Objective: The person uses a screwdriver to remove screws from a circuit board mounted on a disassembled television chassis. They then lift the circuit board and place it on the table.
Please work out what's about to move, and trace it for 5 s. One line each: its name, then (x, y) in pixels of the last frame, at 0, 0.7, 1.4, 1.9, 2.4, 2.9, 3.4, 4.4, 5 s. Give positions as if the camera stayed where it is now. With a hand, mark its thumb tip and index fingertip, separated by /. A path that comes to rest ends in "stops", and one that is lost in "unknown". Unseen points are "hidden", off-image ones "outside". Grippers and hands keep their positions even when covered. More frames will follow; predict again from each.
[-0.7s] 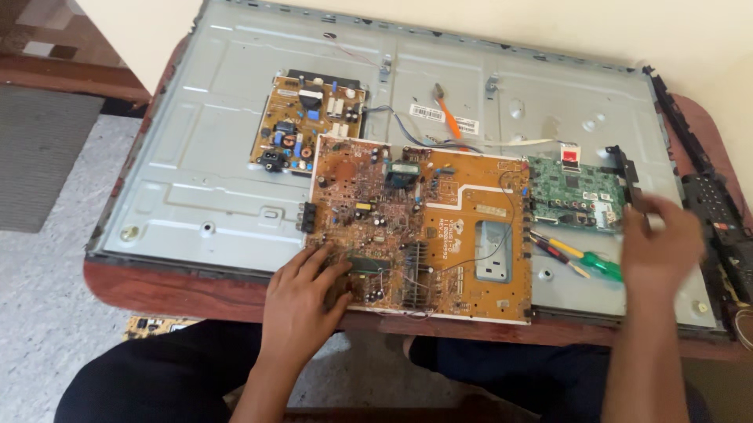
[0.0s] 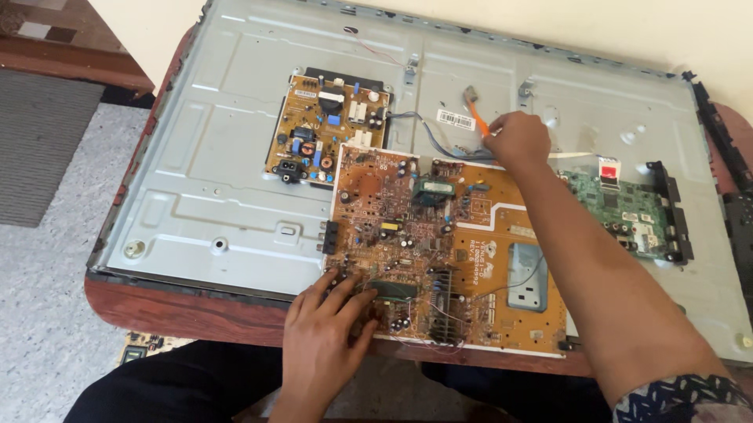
orange toothbrush: (480, 120) (539, 289) (520, 312) (558, 299) (541, 306) (570, 297) (542, 303) (571, 260) (548, 399)
left hand: (370, 322)/(371, 291) (374, 329)/(372, 288) (364, 308)/(350, 273) (362, 299)/(352, 265) (365, 300)/(354, 268) (355, 296)/(346, 268) (355, 299)/(348, 268) (350, 301)/(345, 274) (347, 303)/(344, 274)
right hand: (486, 140)/(492, 129) (541, 299)/(539, 267) (529, 316)/(513, 293) (558, 305)/(549, 284) (543, 317)/(537, 295) (553, 307)/(550, 285) (536, 314)/(530, 289) (558, 284)/(545, 253) (581, 379)/(555, 359)

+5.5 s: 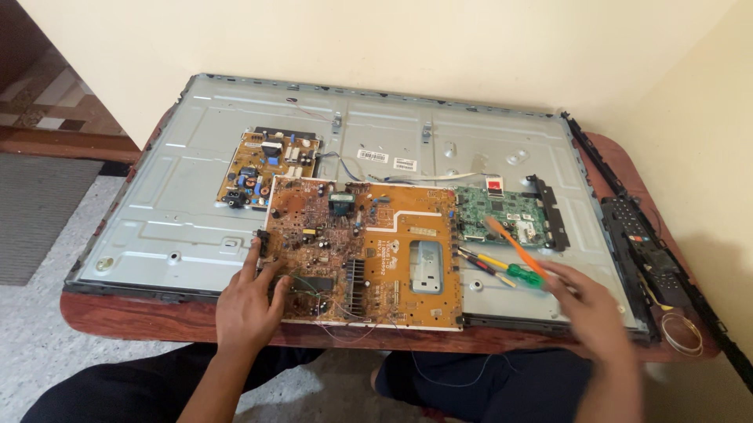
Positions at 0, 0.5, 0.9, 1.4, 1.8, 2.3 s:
orange toothbrush: (522, 253) (477, 261) (474, 242) stops
left hand: (283, 279)/(281, 261) (286, 278)/(288, 267) (310, 297)/(289, 265) (312, 298)/(288, 261) (303, 288)/(288, 266) (298, 283)/(287, 267)
right hand: (542, 284)/(537, 267) (502, 285)/(494, 263) (493, 269)/(487, 247) (489, 264)/(483, 243) (485, 263)/(479, 242) (487, 268)/(482, 247)

